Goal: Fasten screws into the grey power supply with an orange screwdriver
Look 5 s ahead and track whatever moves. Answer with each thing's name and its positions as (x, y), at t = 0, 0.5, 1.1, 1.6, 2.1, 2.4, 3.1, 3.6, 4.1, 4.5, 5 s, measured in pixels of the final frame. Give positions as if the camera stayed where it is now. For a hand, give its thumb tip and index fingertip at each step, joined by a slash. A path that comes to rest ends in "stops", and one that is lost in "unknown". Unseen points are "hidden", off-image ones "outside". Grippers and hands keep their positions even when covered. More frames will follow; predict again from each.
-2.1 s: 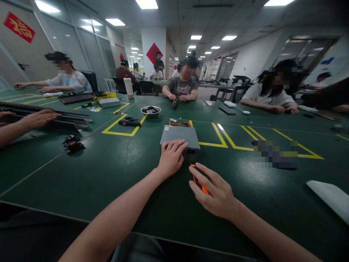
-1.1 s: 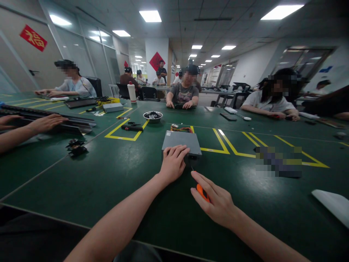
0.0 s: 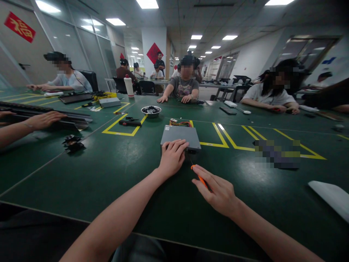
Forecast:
orange and black screwdriver: (198, 176) (199, 178) (200, 176) (198, 176) (199, 176) (200, 178) (192, 182) stops
right hand: (197, 184)/(194, 183) (199, 185)/(195, 186) (200, 183)/(195, 183) (195, 185)/(195, 183) (199, 183)/(198, 182) (198, 181)/(201, 170) (191, 174)/(186, 171) (192, 173)/(189, 173) stops

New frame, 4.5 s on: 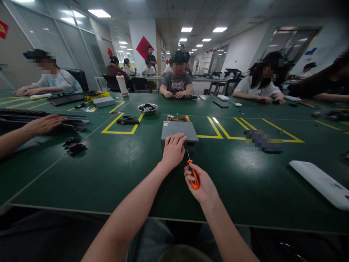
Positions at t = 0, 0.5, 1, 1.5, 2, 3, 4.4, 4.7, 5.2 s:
orange and black screwdriver: (193, 171) (194, 170) (193, 170) (193, 170) (191, 171) (192, 172) (204, 171) (203, 171) (200, 172)
right hand: (191, 164)/(190, 163) (191, 163)/(191, 163) (191, 163)/(190, 163) (191, 164)/(188, 163) (190, 163)/(188, 163) (192, 163)/(188, 163) (203, 164)/(202, 162) (201, 166)/(197, 162) (200, 166)/(197, 164)

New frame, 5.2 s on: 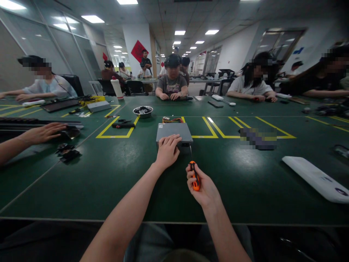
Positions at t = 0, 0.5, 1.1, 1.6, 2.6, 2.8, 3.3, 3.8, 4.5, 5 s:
left hand: (176, 148)/(182, 140) (177, 148)/(182, 140) (177, 149)/(185, 139) (179, 151)/(186, 139) (181, 155)/(190, 147) (180, 155)/(190, 147) (180, 154)/(190, 146) (180, 155)/(189, 149) (179, 151)/(183, 148) (177, 150)/(183, 138)

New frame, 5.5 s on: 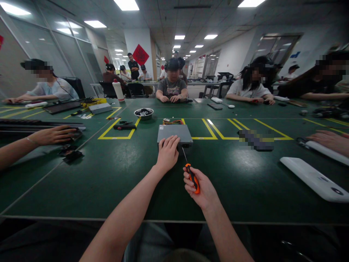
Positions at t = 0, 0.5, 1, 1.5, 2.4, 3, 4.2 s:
right hand: (190, 169)/(186, 168) (188, 167)/(184, 167) (188, 166)/(186, 165) (184, 165)/(187, 166) (186, 166)/(180, 164) stops

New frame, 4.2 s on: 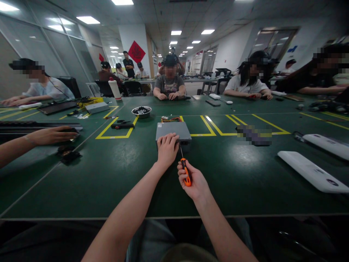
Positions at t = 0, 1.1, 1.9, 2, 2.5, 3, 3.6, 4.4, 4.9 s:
orange and black screwdriver: (185, 168) (185, 168) (197, 168) (197, 168) (196, 168) (197, 168) (199, 163) (199, 160) (203, 158)
left hand: (177, 143)/(179, 138) (177, 143)/(179, 138) (177, 143)/(179, 138) (177, 143)/(179, 138) (177, 143)/(179, 138) (177, 143)/(179, 138) (177, 144)/(179, 137) (179, 148)/(185, 138) (179, 148)/(186, 138)
right hand: (184, 162)/(181, 162) (185, 161)/(180, 161) (195, 162)/(192, 161) (196, 162)/(192, 161) (195, 161)/(193, 162) (193, 167)/(196, 162) (199, 169)/(198, 164) (199, 169)/(197, 162) (203, 167)/(197, 166)

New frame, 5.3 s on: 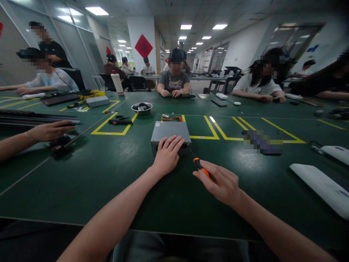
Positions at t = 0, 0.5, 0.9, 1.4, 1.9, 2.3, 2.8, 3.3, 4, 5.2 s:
left hand: (176, 152)/(185, 141) (176, 152)/(185, 140) (176, 156)/(184, 150) (178, 157)/(187, 150) (178, 157)/(188, 150) unknown

